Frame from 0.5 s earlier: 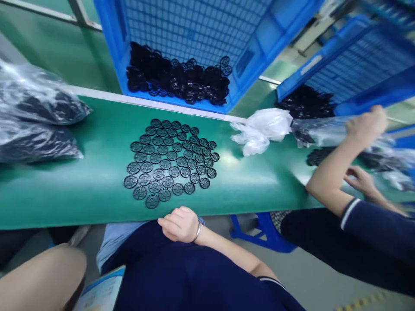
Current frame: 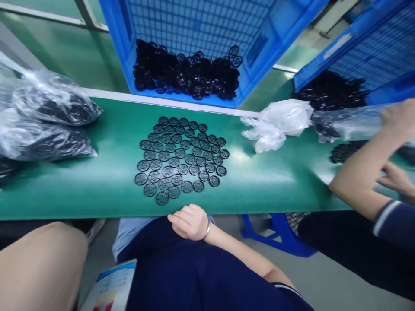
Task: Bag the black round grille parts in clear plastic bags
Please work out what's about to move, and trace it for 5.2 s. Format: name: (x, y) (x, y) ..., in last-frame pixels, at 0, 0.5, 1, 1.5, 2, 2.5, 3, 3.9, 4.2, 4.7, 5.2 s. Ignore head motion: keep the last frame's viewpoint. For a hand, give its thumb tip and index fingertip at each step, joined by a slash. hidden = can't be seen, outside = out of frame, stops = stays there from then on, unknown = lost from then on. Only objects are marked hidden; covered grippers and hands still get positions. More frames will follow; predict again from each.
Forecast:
black round grille part: (154, 136) (154, 136) (154, 136) (154, 136) (154, 136) (154, 136) (154, 136) (153, 138) (140, 132) (122, 127) (120, 126)
black round grille part: (145, 144) (145, 144) (145, 144) (145, 144) (145, 144) (145, 144) (145, 144) (144, 146) (131, 142) (115, 136) (111, 136)
right hand: (171, 221)/(168, 217) (170, 217)/(166, 216) (170, 214)/(166, 212) stops

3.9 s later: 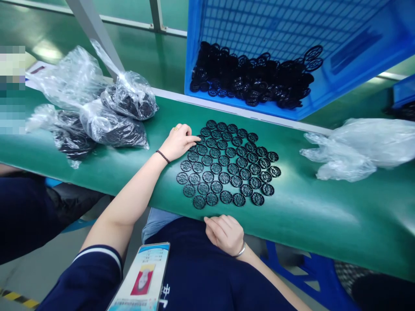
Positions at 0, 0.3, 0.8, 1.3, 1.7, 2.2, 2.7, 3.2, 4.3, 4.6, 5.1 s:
black round grille part: (200, 140) (188, 132) (175, 125) stops
black round grille part: (192, 147) (181, 141) (169, 134) stops
black round grille part: (202, 149) (202, 149) (202, 149) (201, 149) (183, 135) (182, 135) (182, 135) hidden hidden hidden hidden
black round grille part: (185, 166) (185, 166) (185, 166) (185, 166) (185, 166) (177, 173) (175, 170) (173, 166) stops
left hand: (194, 141)/(199, 140) (183, 137)/(185, 135) (172, 127)/(173, 127) (195, 152)/(200, 147) (187, 154)/(187, 147) (182, 169)/(182, 160) (203, 163)/(207, 158) (189, 147)/(189, 144) (217, 129)/(222, 123) (202, 125)/(203, 119) (213, 148)/(213, 144)
right hand: (207, 221)/(204, 218) (207, 221)/(204, 218) (207, 221)/(204, 218) (207, 220)/(205, 217) (207, 220)/(204, 217) (207, 220)/(204, 217) (207, 220)/(204, 217) (207, 220)/(204, 218) (210, 226)/(208, 225) stops

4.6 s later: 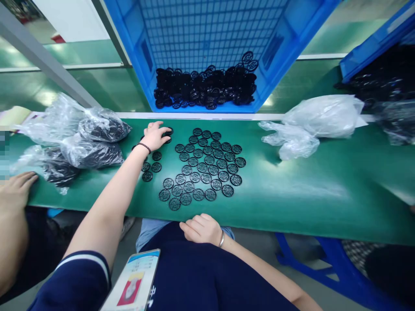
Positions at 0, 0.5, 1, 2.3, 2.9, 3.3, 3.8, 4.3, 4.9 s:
left hand: (170, 136)/(172, 130) (182, 153)/(182, 149) (184, 145)/(187, 143) (186, 140)/(189, 131) (186, 148)/(194, 133) (184, 166)/(190, 160) (174, 179)/(181, 178) (170, 189)/(177, 188) (173, 199)/(180, 198)

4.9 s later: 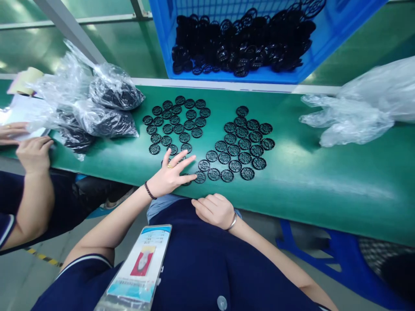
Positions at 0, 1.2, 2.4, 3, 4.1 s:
clear plastic bag: (350, 122) (359, 201) (330, 183) (327, 184) (321, 183)
left hand: (186, 176)/(194, 176) (191, 180)/(199, 173) (219, 180)/(227, 164) (226, 177)/(234, 163) (248, 185)/(260, 169)
right hand: (195, 204)/(193, 201) (266, 207)/(260, 188) (334, 179)/(341, 171) (335, 177)/(343, 171) (337, 176)/(342, 170)

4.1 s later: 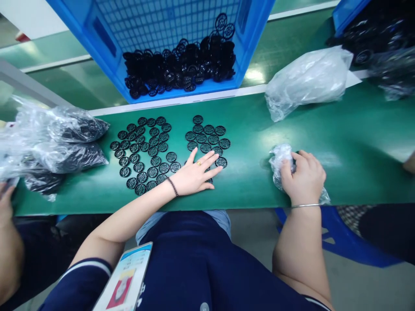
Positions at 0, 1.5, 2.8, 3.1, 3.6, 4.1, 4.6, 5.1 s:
clear plastic bag: (285, 166) (284, 165) (284, 164) (283, 166) (182, 196) (164, 179) (156, 163) (140, 175)
left hand: (215, 185)/(221, 168) (204, 151)/(201, 133) (222, 149)/(226, 136) (209, 157)/(214, 130) (169, 178)/(167, 171) (120, 180)/(123, 172) (98, 206)/(105, 149) (94, 158)/(102, 158)
right hand: (283, 159)/(289, 153) (284, 159)/(289, 153) (288, 158)/(288, 153) (291, 159)/(286, 161) (189, 182)/(192, 175) (202, 162)/(207, 164) (179, 155)/(193, 160) (175, 183)/(186, 181)

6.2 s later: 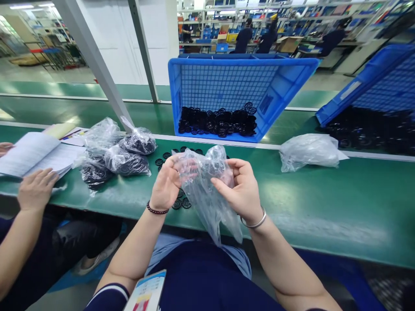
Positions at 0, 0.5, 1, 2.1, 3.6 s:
clear plastic bag: (207, 188) (211, 186) (209, 168) (216, 172) (208, 181)
left hand: (171, 161)/(185, 155) (181, 159)/(183, 161) (173, 167)/(189, 164) (208, 192)/(196, 181) (192, 176)/(187, 183)
right hand: (210, 177)/(221, 161) (240, 166)/(243, 153) (228, 173)/(232, 174) (226, 186)/(222, 185) (225, 212)/(221, 193)

